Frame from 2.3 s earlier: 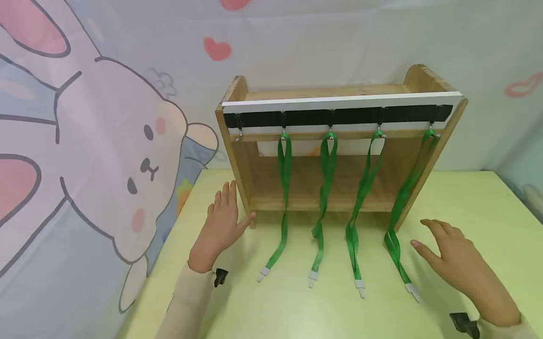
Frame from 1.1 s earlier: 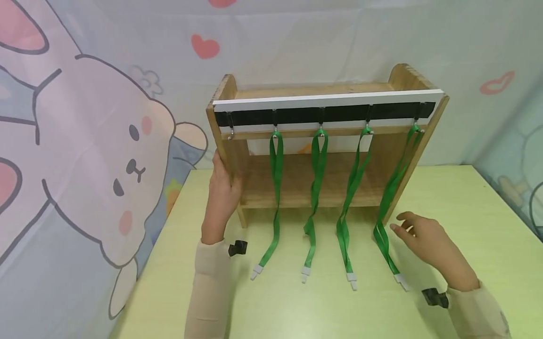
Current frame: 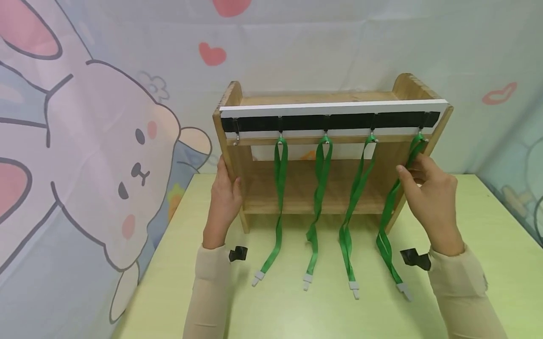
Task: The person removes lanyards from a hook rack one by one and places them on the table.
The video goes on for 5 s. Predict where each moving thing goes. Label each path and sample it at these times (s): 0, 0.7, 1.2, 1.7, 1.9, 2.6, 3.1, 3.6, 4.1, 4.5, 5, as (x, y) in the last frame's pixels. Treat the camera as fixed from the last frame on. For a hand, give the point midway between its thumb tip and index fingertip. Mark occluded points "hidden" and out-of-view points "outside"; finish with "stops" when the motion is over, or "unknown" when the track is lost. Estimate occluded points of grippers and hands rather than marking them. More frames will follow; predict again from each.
green lanyard with white clip: (389, 212) (390, 217) (391, 225) (396, 243) (394, 247) (389, 254) (390, 258) (387, 259) (384, 261) (382, 261) (377, 254)
right hand: (392, 164) (399, 159) (398, 177) (392, 200) (386, 207) (373, 225) (376, 231) (372, 240) (371, 247) (374, 243) (373, 229)

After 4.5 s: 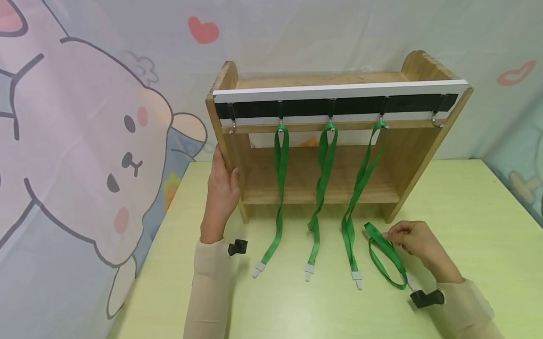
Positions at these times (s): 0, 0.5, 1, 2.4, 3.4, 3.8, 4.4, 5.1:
green lanyard with white clip: (351, 205) (351, 205) (351, 205) (348, 204) (349, 216) (349, 219) (355, 232) (354, 239)
right hand: (377, 232) (377, 218) (380, 187) (354, 152) (366, 155) (366, 168) (364, 188) (361, 195)

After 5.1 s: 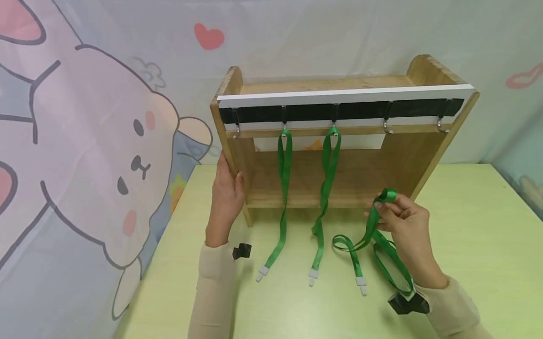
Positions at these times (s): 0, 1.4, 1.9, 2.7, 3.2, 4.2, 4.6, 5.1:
green lanyard with white clip: (358, 244) (343, 252) (343, 253) (343, 253) (342, 255) (337, 258) stops
right hand: (365, 199) (334, 227) (335, 232) (339, 236) (336, 238) (331, 225) (341, 203) (344, 176)

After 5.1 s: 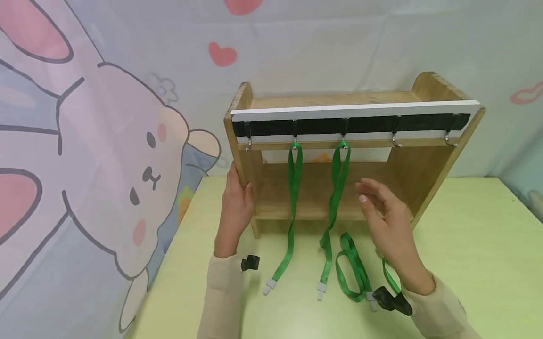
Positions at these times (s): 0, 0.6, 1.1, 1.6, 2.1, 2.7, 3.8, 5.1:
green lanyard with white clip: (332, 219) (332, 219) (329, 217) (331, 218) (330, 220) (326, 235) (320, 254) (314, 271)
right hand: (353, 188) (342, 165) (328, 168) (326, 169) (325, 173) (323, 193) (316, 228) (312, 252)

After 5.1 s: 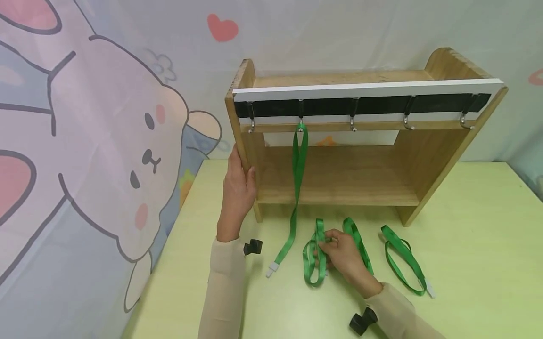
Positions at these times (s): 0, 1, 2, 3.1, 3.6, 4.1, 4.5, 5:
green lanyard with white clip: (316, 254) (318, 258) (313, 265) stops
green lanyard with white clip: (296, 201) (296, 201) (296, 201) (296, 201) (296, 202) (294, 200) (290, 207) (286, 216)
right hand: (314, 236) (322, 238) (315, 177) (297, 152) (292, 158) (291, 155) (285, 163) (279, 177)

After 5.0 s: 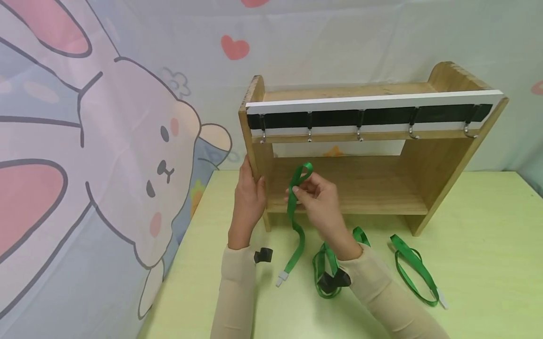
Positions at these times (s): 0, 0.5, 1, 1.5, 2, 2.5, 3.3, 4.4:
green lanyard with white clip: (295, 224) (294, 231) (288, 243) (286, 251) (286, 252) (285, 256) (287, 258) (290, 260)
right hand: (289, 185) (291, 203) (287, 221) (282, 235) (284, 240) (283, 244) (290, 248) (294, 239)

